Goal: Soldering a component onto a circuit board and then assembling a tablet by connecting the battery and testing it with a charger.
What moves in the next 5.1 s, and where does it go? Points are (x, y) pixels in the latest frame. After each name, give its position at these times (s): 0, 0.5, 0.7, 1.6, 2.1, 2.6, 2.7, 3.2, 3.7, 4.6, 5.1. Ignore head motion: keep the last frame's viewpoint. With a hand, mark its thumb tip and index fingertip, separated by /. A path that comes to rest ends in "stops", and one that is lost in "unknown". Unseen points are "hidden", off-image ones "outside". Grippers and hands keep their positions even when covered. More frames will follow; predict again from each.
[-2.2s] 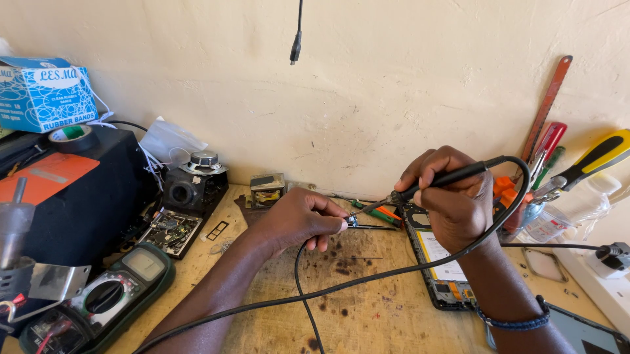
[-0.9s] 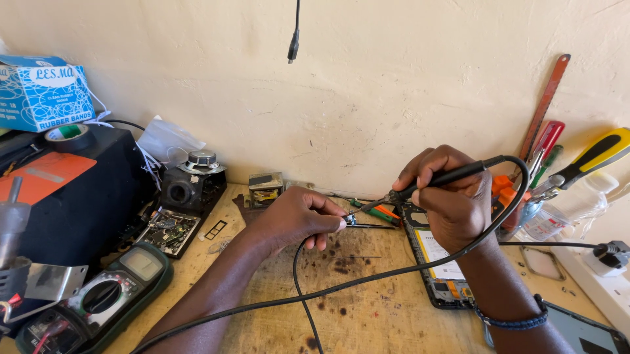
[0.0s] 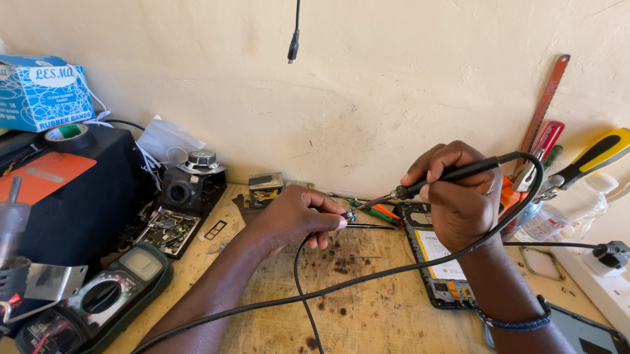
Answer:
black soldering iron: (427, 183) (423, 185) (422, 185) (417, 185) (415, 185) (415, 186) (414, 186) (410, 188) stops
right hand: (422, 196)/(436, 186) (416, 197)/(430, 187) (416, 198)/(429, 188) (406, 182)/(418, 179) (404, 185)/(416, 181) (402, 186)/(416, 183) (401, 185)/(415, 184) (398, 185)/(409, 184) stops

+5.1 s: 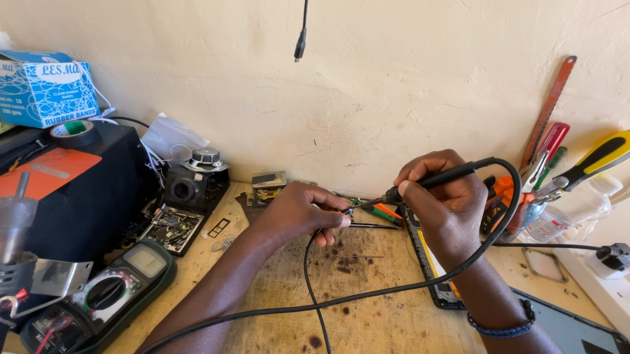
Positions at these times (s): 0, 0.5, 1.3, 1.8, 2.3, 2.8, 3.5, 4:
black soldering iron: (413, 188) (414, 188) (429, 177) (427, 173) (409, 172) (343, 214) (338, 219) (336, 220)
small circuit board attached to a black cable: (348, 210) (349, 210) (344, 195) (337, 181) (294, 143) stops
left hand: (342, 222)/(346, 208) (341, 222)/(345, 207) (340, 209)/(344, 199) (335, 195)/(335, 191) (297, 160)/(296, 151) (290, 160)/(288, 149) stops
right hand: (400, 181)/(411, 181) (402, 181)/(413, 180) (422, 170)/(431, 170) (419, 165)/(432, 166) (408, 160)/(412, 165) (329, 218)/(338, 211) (325, 220)/(335, 215) (323, 221)/(333, 216)

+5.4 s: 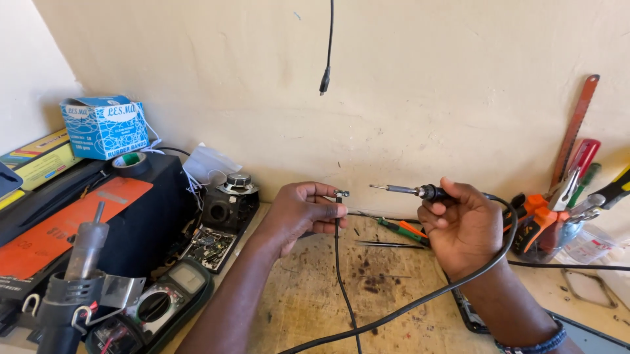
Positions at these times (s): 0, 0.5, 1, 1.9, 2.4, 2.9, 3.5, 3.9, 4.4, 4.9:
black soldering iron: (431, 193) (429, 193) (430, 201) (363, 237) (363, 238) (372, 234) (413, 211) (408, 212) stops
small circuit board attached to a black cable: (341, 195) (340, 194) (331, 184) (324, 176) (326, 178) (327, 178) (346, 198) stops
left hand: (343, 211)/(340, 196) (345, 212)/(341, 191) (330, 204)/(329, 183) (322, 196)/(327, 174) (323, 197)/(328, 174) (323, 198)/(327, 175) (350, 216)/(344, 195) stops
right hand: (443, 183)/(449, 193) (444, 183)/(447, 191) (416, 196)/(430, 195) (357, 233)/(362, 233) (356, 233)/(360, 233) (365, 228)/(370, 230) (408, 205)/(420, 205) (402, 208)/(413, 207) (398, 210)/(408, 208) (396, 210)/(408, 209)

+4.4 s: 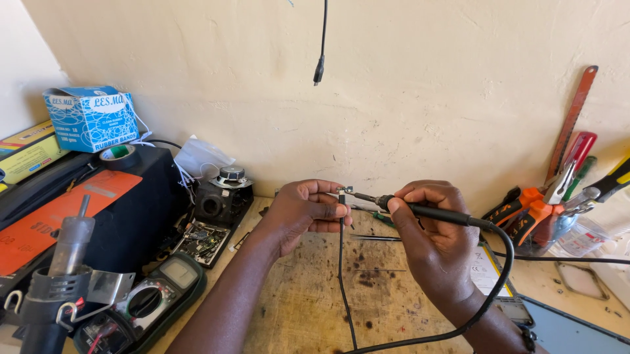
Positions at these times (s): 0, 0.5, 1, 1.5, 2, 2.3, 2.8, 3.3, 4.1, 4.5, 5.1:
black soldering iron: (404, 206) (402, 207) (399, 211) (400, 211) (398, 214) (398, 218) (395, 220) (392, 222) stops
right hand: (397, 203)/(407, 201) (395, 203)/(407, 202) (389, 206)/(399, 206) (392, 207)/(402, 206) (387, 210)/(399, 208) (385, 213)/(397, 212) (381, 215)/(391, 215) (377, 217)/(388, 216) (375, 221)/(383, 219) stops

